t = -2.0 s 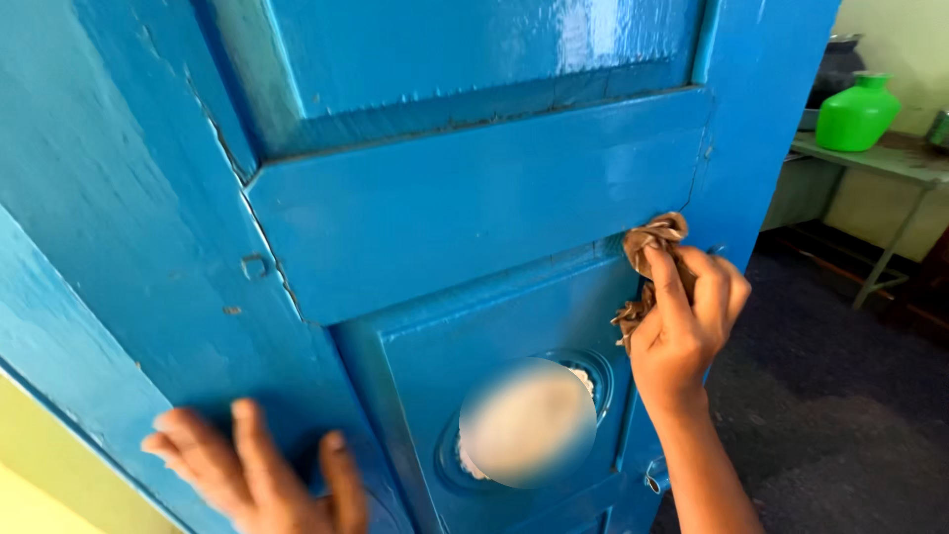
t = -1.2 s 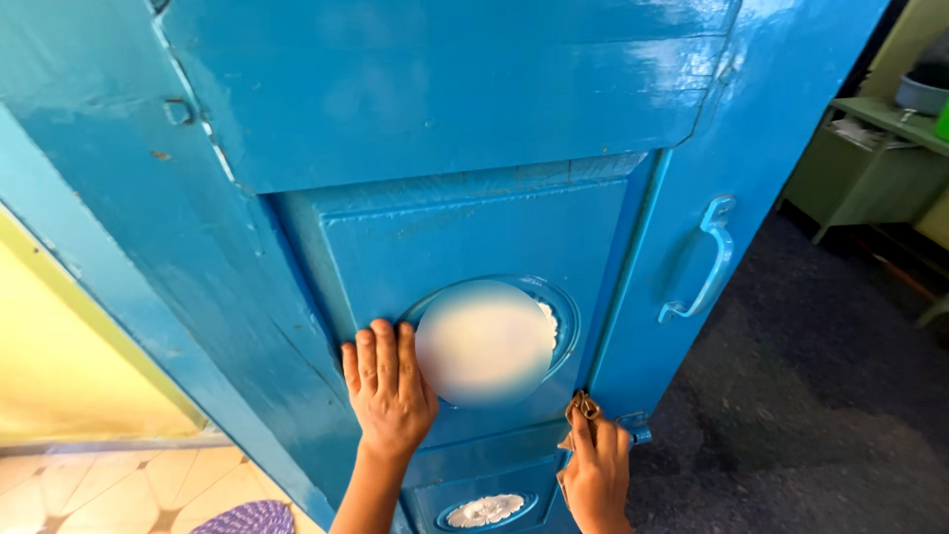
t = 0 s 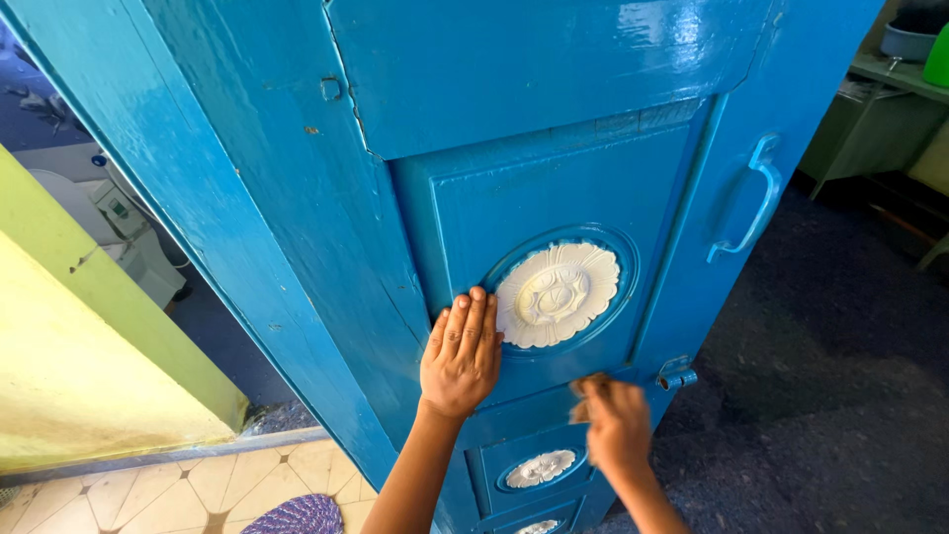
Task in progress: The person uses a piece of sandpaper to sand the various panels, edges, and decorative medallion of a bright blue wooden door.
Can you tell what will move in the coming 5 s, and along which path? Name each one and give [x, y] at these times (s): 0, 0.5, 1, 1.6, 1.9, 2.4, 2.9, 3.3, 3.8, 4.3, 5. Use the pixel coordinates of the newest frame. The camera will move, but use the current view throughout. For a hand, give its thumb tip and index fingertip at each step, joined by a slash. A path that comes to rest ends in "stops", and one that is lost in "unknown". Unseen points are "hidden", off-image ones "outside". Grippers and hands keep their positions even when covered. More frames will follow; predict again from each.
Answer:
crumpled brown sanding piece: [587, 395] [631, 391] [458, 453] [593, 413] [516, 437] [749, 341] [725, 308] [725, 316] [780, 405] outside outside
blue wooden panel door: [549, 126] [549, 126] [549, 126] [549, 126] [549, 126] [549, 126] [521, 113] [550, 112] [551, 149] [498, 253] outside
left hand: [496, 329]/[490, 296] [497, 330]/[489, 298] [496, 329]/[487, 296] [497, 329]/[489, 297] [494, 329]/[485, 297] [520, 329]/[491, 299] [613, 390]/[600, 352] [662, 446]/[653, 406] [899, 408]/[870, 351] outside unknown
right hand: [595, 404]/[584, 380] [631, 389]/[631, 377] [474, 457]/[470, 441] [611, 395]/[629, 387] [538, 423]/[546, 403] [775, 340]/[802, 333] [748, 250]/[747, 235] [770, 253]/[748, 240] [807, 336]/[780, 318] [776, 532]/[756, 527] [641, 507]/[603, 502]

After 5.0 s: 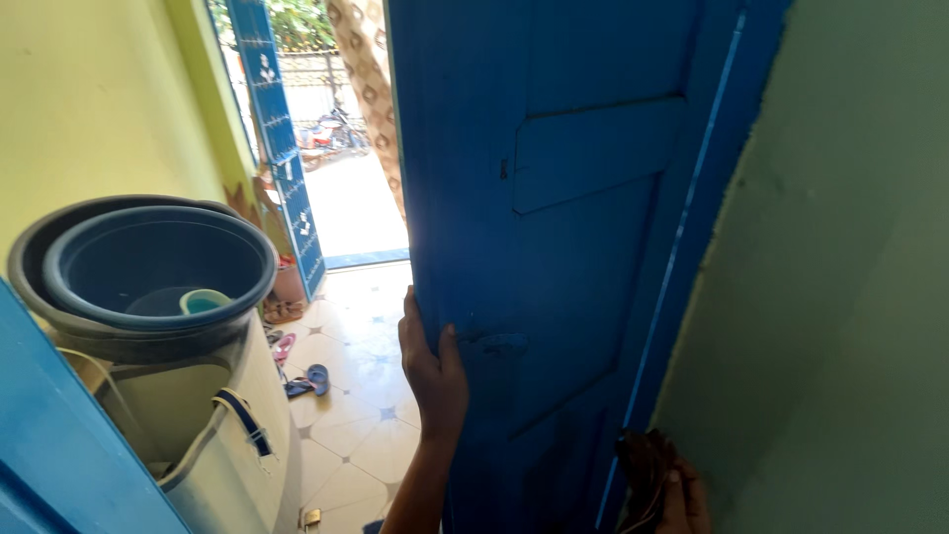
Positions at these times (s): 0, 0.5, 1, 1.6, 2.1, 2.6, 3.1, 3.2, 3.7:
crumpled brown sanding piece: [644, 475] [577, 368] [604, 235] outside outside outside outside outside [477, 81]
blue wooden panel door: [578, 208] [557, 162] [561, 145] [563, 113] [544, 108] stops
left hand: [443, 326]/[408, 290] [407, 271]/[384, 240] [418, 269]/[419, 226] [502, 156]/[470, 104] [486, 142]/[463, 91] [487, 142]/[464, 94] [484, 147]/[463, 97] [483, 150]/[462, 97] [473, 169]/[411, 125]
right hand: [671, 468]/[659, 442] [600, 362]/[596, 346] [636, 207]/[640, 203] outside unknown

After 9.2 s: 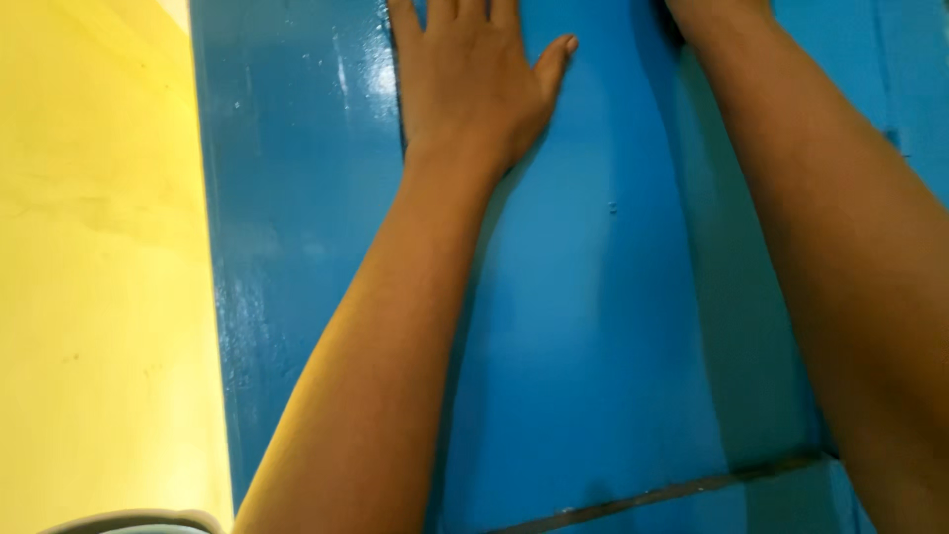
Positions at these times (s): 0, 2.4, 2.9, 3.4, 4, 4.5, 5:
crumpled brown sanding piece: hidden hidden hidden hidden outside [819, 67] [871, 429]
left hand: [562, 39]/outside [476, 36]/outside [477, 27]/outside [473, 34]/outside [465, 41]/outside [607, 166]/[526, 61] [735, 373]/[636, 253]

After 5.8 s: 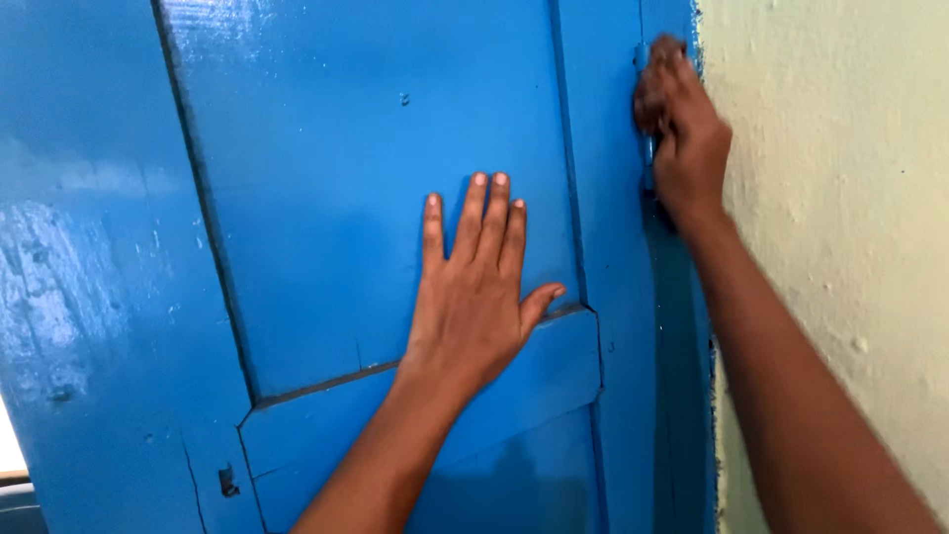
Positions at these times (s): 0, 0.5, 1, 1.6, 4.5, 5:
crumpled brown sanding piece: [652, 86] [668, 58] [598, 307] [570, 43] hidden hidden
blue wooden panel door: [363, 297] [363, 297] [363, 297] [363, 297] [408, 300] [384, 301]
left hand: [561, 285]/[515, 200] [560, 289]/[518, 209] [562, 291]/[528, 208] [528, 285]/[506, 203] [263, 224]/[151, 126] [246, 231]/[147, 131]
right hand: [682, 109]/[669, 55] [687, 97]/[656, 63] [599, 337]/[602, 293] [587, 46]/[572, 24] unknown

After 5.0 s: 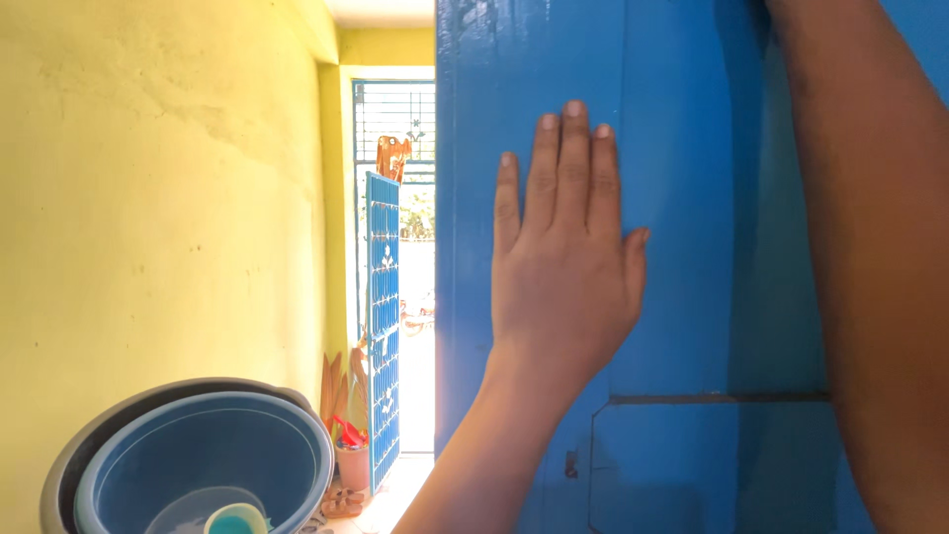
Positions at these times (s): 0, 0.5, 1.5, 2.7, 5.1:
crumpled brown sanding piece: hidden hidden [644, 321] outside [650, 48]
blue wooden panel door: [719, 326] [725, 337] [757, 379] [730, 367] [754, 352]
left hand: [636, 232]/[593, 131] [622, 209]/[575, 117] [641, 200]/[577, 120] [626, 220]/[597, 150] [637, 215]/[601, 142]

